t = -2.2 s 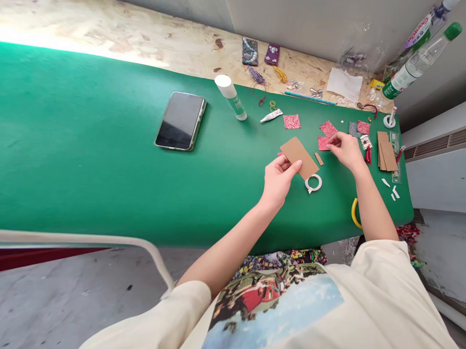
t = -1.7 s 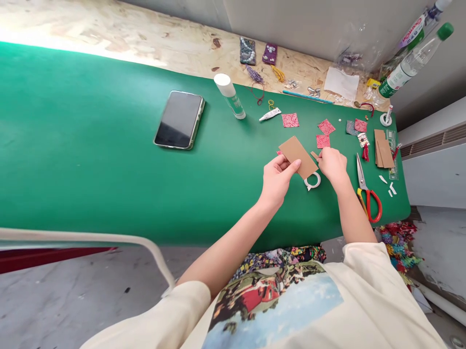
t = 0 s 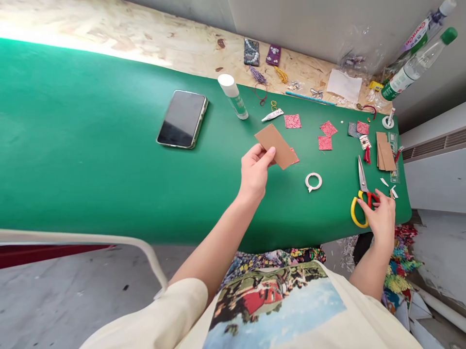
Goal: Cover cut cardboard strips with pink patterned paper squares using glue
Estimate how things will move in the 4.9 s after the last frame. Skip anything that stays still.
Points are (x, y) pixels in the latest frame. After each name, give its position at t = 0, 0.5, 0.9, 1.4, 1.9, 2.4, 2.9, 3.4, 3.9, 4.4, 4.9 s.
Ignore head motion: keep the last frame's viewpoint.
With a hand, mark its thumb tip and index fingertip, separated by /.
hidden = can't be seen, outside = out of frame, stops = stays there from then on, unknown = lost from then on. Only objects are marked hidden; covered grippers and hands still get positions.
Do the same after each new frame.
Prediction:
brown cardboard rectangle: (277, 146) (268, 141) (303, 129) (306, 138) (305, 139) (307, 136) (306, 124) (304, 125) stops
left hand: (281, 146)/(277, 145) (272, 141)/(268, 140) (304, 131)/(300, 124) (307, 132)/(301, 132) (305, 136)/(301, 134) (302, 129)/(301, 132) (300, 137)/(297, 130) (301, 135)/(297, 129) (300, 134)/(296, 128) (304, 134)/(300, 130) (305, 137)/(296, 128)
right hand: (360, 197)/(374, 190) (364, 191)/(370, 181) (316, 122)/(315, 123) (308, 132)/(313, 132) (317, 123)/(317, 131) (313, 126)/(316, 130) (306, 133)/(311, 130) (306, 135)/(309, 131) (307, 132)/(309, 130) (300, 135)/(303, 134) (365, 206)/(371, 196)

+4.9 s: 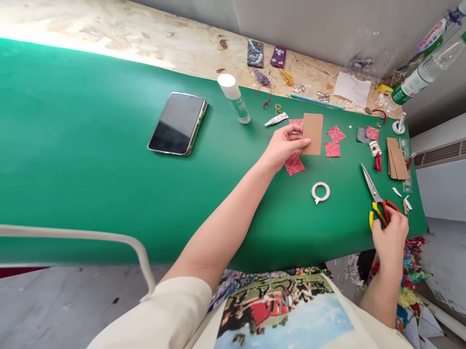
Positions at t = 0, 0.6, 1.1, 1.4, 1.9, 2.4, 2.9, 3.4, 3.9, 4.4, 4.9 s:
brown cardboard rectangle: (312, 134) (314, 147) (315, 152) (317, 155) (320, 164) (317, 164) (317, 167) stops
scissors with red and yellow handles: (378, 203) (374, 205) (340, 199) (339, 197) (331, 200) (329, 196) (330, 197) stops
left hand: (313, 144)/(302, 134) (315, 150)/(309, 138) (321, 152)/(307, 149) (324, 152)/(305, 155) (327, 164)/(307, 161) (321, 163)/(303, 161) (323, 165)/(303, 164) (323, 166)/(304, 166) stops
right hand: (376, 218)/(381, 206) (364, 223)/(373, 217) (333, 223)/(326, 205) (342, 213)/(317, 203) (339, 212)/(310, 206) (329, 202)/(312, 212) (317, 204)/(320, 223) (309, 206)/(322, 225) (315, 200)/(325, 227) (302, 201)/(325, 225) (295, 211)/(322, 226)

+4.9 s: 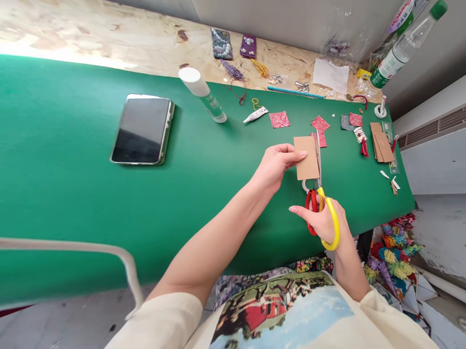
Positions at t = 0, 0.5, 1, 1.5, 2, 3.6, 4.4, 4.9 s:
right hand: (287, 205)/(316, 216) (290, 204)/(314, 215) (290, 205)/(314, 215) (293, 204)/(315, 214) (293, 203)/(315, 213) (299, 195)/(311, 211) (293, 196)/(320, 211) (297, 190)/(321, 207)

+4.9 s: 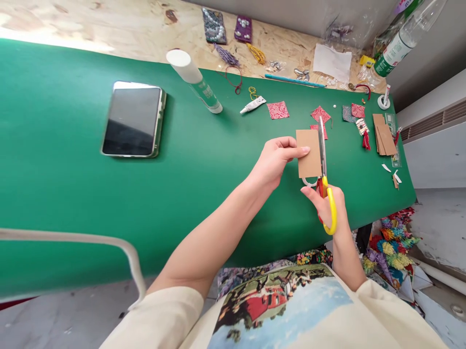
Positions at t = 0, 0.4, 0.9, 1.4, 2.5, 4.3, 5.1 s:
brown cardboard rectangle: (309, 153) (307, 147) (310, 146) (317, 132) (319, 131) (317, 132) (311, 135)
scissors with red and yellow handles: (324, 179) (354, 176) (365, 180) stops
left hand: (312, 152)/(294, 155) (311, 147)/(295, 149) (312, 144)/(310, 141) (239, 114)/(227, 141) (118, 145)/(84, 157) unknown
right hand: (297, 184)/(322, 201) (347, 186)/(353, 192) (368, 180)/(371, 177) (318, 130)/(317, 132) (321, 131)/(317, 131) (319, 134)/(316, 131) (314, 134)/(312, 134)

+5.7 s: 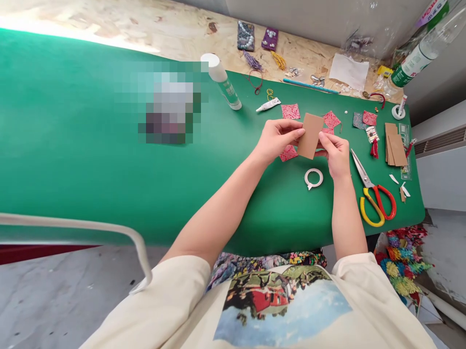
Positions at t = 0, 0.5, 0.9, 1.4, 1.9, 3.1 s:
brown cardboard rectangle: (309, 136) (308, 129) (314, 133) (313, 125) (309, 121) (292, 117)
left hand: (309, 133)/(305, 129) (308, 126)/(301, 124) (312, 131)/(304, 127) (313, 127)/(317, 131) (314, 136)/(320, 125) (285, 100)/(308, 108)
right hand: (318, 133)/(311, 136) (314, 144)/(314, 127) (321, 131)/(320, 133) (317, 137)/(315, 135) (317, 137)/(318, 134) (296, 148)/(291, 138)

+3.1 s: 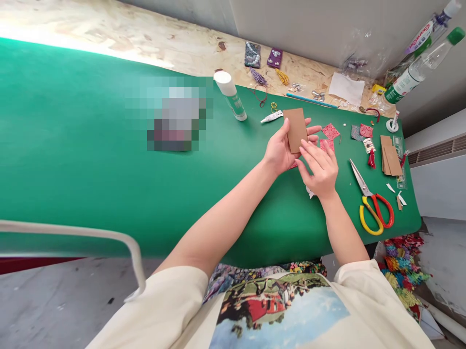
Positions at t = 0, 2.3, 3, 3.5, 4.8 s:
brown cardboard rectangle: (296, 130) (314, 149) (305, 158) stops
left hand: (289, 114)/(310, 121) (312, 142)/(313, 141) (290, 164)/(290, 160) (293, 155)/(288, 160) (281, 153)/(278, 153)
right hand: (298, 158)/(293, 149) (322, 144)/(321, 142) (309, 161)/(307, 153) (339, 142)/(337, 142) (357, 120)/(356, 118)

